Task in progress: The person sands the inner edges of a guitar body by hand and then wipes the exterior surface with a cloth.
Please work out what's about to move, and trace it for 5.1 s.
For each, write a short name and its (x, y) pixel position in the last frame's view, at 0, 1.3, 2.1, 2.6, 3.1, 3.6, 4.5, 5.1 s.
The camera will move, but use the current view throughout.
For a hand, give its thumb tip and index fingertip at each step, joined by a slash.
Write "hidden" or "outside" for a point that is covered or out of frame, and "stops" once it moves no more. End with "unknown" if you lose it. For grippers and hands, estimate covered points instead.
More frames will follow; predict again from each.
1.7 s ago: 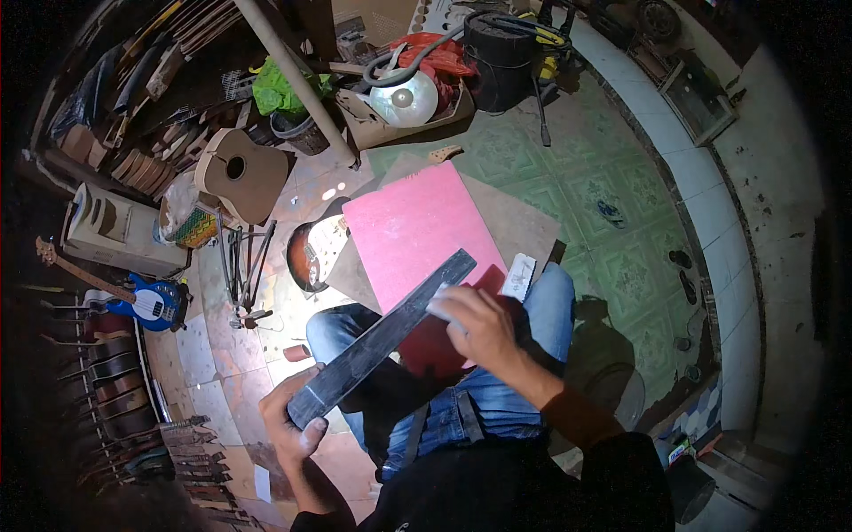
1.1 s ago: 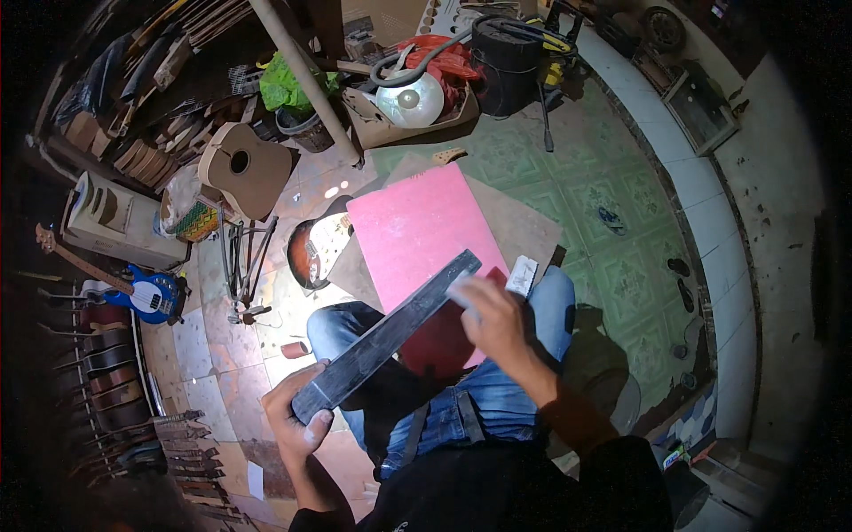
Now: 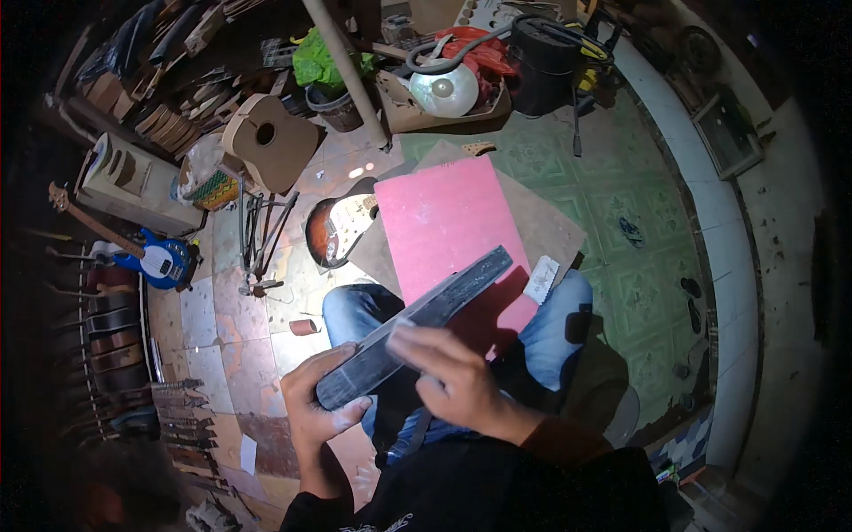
black electric guitar body: (413, 323) (416, 321) (442, 269) (491, 241) (497, 258) (513, 259) (518, 251) (523, 254)
folded gray sandpaper: (398, 339) (502, 257) (567, 181) (540, 212) (478, 315) (487, 277) (518, 283) (527, 291)
left hand: (368, 401)/(346, 352) (365, 393)/(337, 350) (361, 347)/(323, 323) (436, 309)/(415, 288) (469, 329)/(428, 282) (501, 326)/(472, 278) (516, 306)/(495, 266) (519, 307)/(503, 260)
right hand: (427, 372)/(395, 338) (504, 276)/(496, 249) (556, 190)/(555, 179) (524, 219)/(523, 205) (480, 331)/(463, 300) (510, 325)/(489, 275) (549, 315)/(523, 278) (550, 322)/(526, 290)

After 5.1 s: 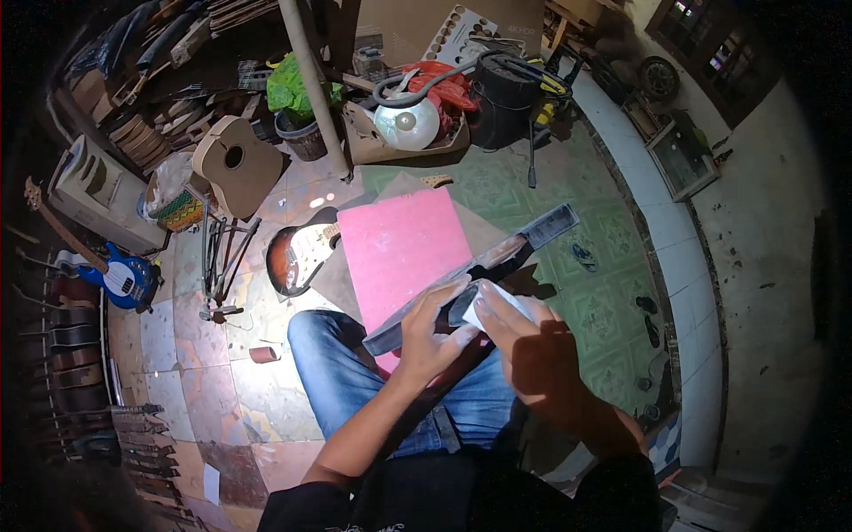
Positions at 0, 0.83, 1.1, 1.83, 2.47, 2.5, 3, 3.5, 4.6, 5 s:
black electric guitar body: (477, 275) (472, 274) (465, 280) (437, 288) (448, 285) (446, 283) (466, 278) (477, 277) (458, 287) (466, 287)
folded gray sandpaper: (482, 307) (450, 288) (430, 324) (379, 336) (412, 296) (412, 294) (437, 286) (457, 295) (402, 329) (418, 311)
left hand: (475, 325)/(458, 282) (449, 336)/(421, 290) (441, 340)/(415, 298) (362, 337)/(351, 320) (399, 326)/(375, 312) (403, 321)/(378, 308) (448, 312)/(423, 298) (448, 306)/(427, 293) (400, 339)/(385, 319) (409, 340)/(390, 322)
right hand: (505, 335)/(481, 306) (470, 327)/(452, 293) (449, 353)/(424, 322) (406, 359)/(384, 320) (431, 340)/(407, 313) (431, 335)/(408, 309) (459, 324)/(439, 286) (474, 334)/(459, 301) (431, 374)/(402, 335) (443, 347)/(417, 310)

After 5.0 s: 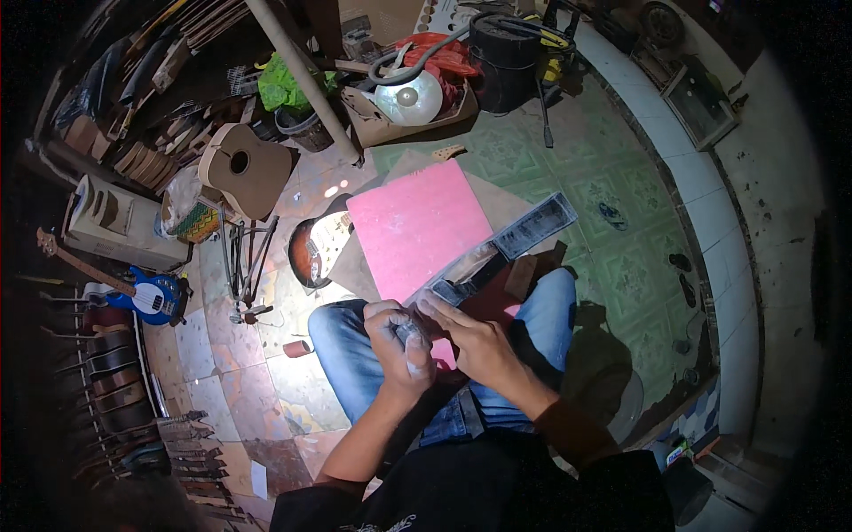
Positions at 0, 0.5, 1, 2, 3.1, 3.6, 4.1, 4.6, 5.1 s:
black electric guitar body: (473, 270) (471, 266) (473, 259) (465, 268) (467, 266) (465, 265) (465, 261) (455, 272) (463, 272)
folded gray sandpaper: (427, 299) (448, 305) (447, 291) (424, 304) (420, 302) (415, 298) (436, 284) (411, 309) (418, 307)
left hand: (415, 335)/(398, 315) (418, 317)/(402, 304) (435, 296)/(414, 289) (414, 321)/(398, 306) (415, 321)/(399, 305) (413, 317)/(397, 301) (409, 312)/(391, 299) (398, 323)/(386, 308) (409, 330)/(391, 315)
right hand: (458, 333)/(425, 299) (466, 334)/(441, 312) (456, 319)/(434, 286) (446, 336)/(417, 304) (450, 343)/(418, 311) (445, 349)/(412, 322) (460, 329)/(432, 297) (441, 355)/(410, 317) (446, 347)/(411, 306)

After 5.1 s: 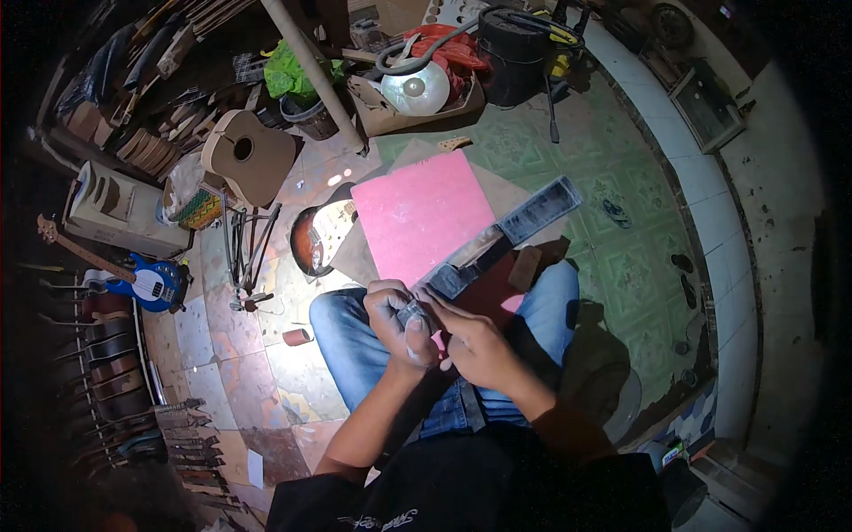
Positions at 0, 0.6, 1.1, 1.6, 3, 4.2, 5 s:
black electric guitar body: (474, 259) (441, 254) (423, 246) (464, 247) (477, 251) (481, 249) (474, 259)
folded gray sandpaper: (426, 294) (481, 310) (472, 322) (394, 259) (512, 237) (519, 231) (502, 246)
left hand: (417, 316)/(398, 301) (360, 299)/(344, 278) (360, 272)/(325, 265) (358, 278)/(371, 266) (436, 268)/(421, 261) (418, 279)/(408, 268) (412, 291)/(409, 295)
right hand: (453, 336)/(419, 292) (490, 337)/(465, 296) (479, 348)/(461, 310) (417, 306)/(391, 263) (521, 279)/(500, 237) (534, 264)/(519, 224) (512, 298)/(494, 257)

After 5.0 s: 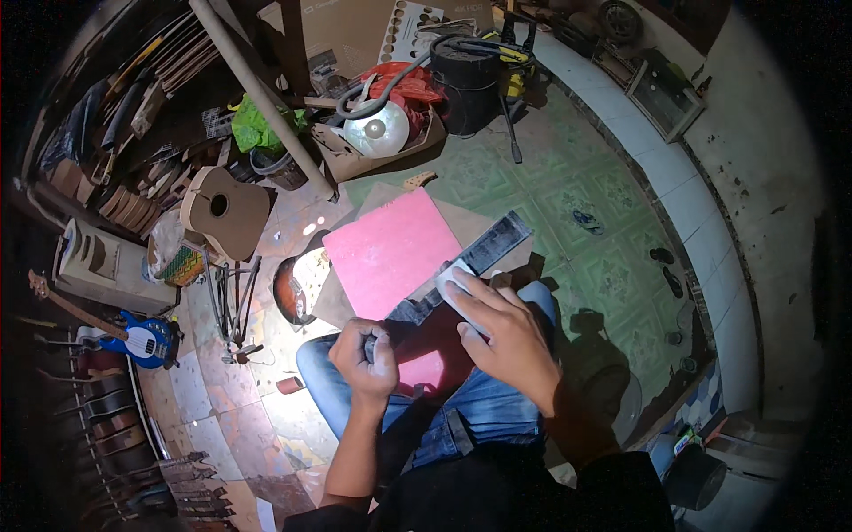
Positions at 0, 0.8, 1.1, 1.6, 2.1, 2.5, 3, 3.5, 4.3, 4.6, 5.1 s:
black electric guitar body: (433, 295) (446, 294) (448, 295) (451, 297) (454, 296) (453, 296) (450, 296) (449, 292) (449, 289) (436, 273) (372, 297)
folded gray sandpaper: (454, 281) (490, 293) (490, 301) (494, 302) (499, 300) (491, 300) (487, 304) (487, 306) (492, 281) (527, 272) (494, 287)
left hand: (379, 333)/(377, 337) (416, 336)/(410, 335) (421, 337)/(414, 337) (422, 343)/(416, 342) (431, 342)/(425, 341) (433, 343)/(424, 341) (430, 340)/(421, 339) (423, 333)/(417, 332) (446, 326)/(407, 313) (424, 301)/(383, 280) (405, 277)/(382, 257)
right hand: (471, 327)/(448, 292) (494, 311)/(481, 282) (494, 312)/(481, 283) (495, 321)/(481, 293) (499, 320)/(485, 293) (499, 320)/(484, 292) (493, 328)/(474, 301) (496, 322)/(481, 297) (499, 301)/(484, 272) (524, 285)/(518, 250) (493, 298)/(487, 273)

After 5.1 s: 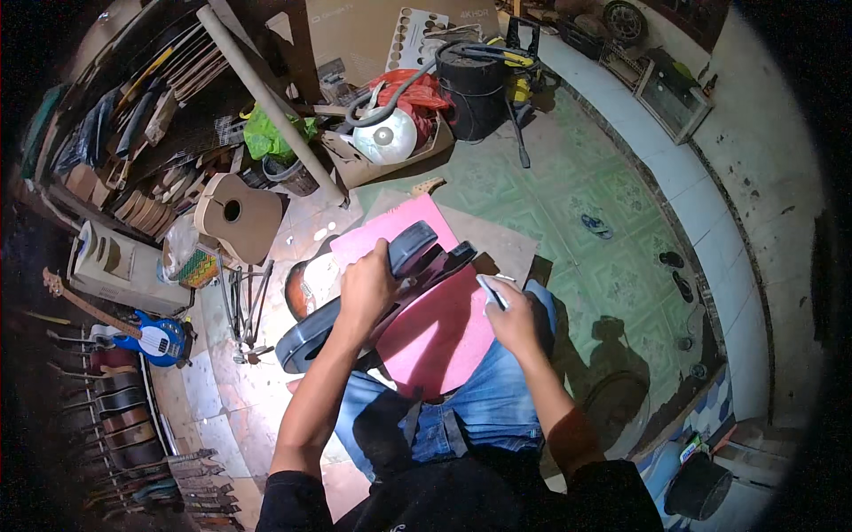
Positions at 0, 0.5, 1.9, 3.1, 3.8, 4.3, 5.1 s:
folded gray sandpaper: (491, 291) (475, 281) (457, 267) (471, 255) (467, 263) (452, 281) (455, 269)
left hand: (404, 281)/(382, 261) (438, 280)/(419, 259) (411, 288)/(399, 266) stops
right hand: (491, 302)/(485, 277) (456, 294)/(448, 283) (458, 280)/(450, 275) (472, 274)/(462, 262) (462, 277)/(452, 268) (448, 290)/(439, 275) (460, 282)/(446, 271)

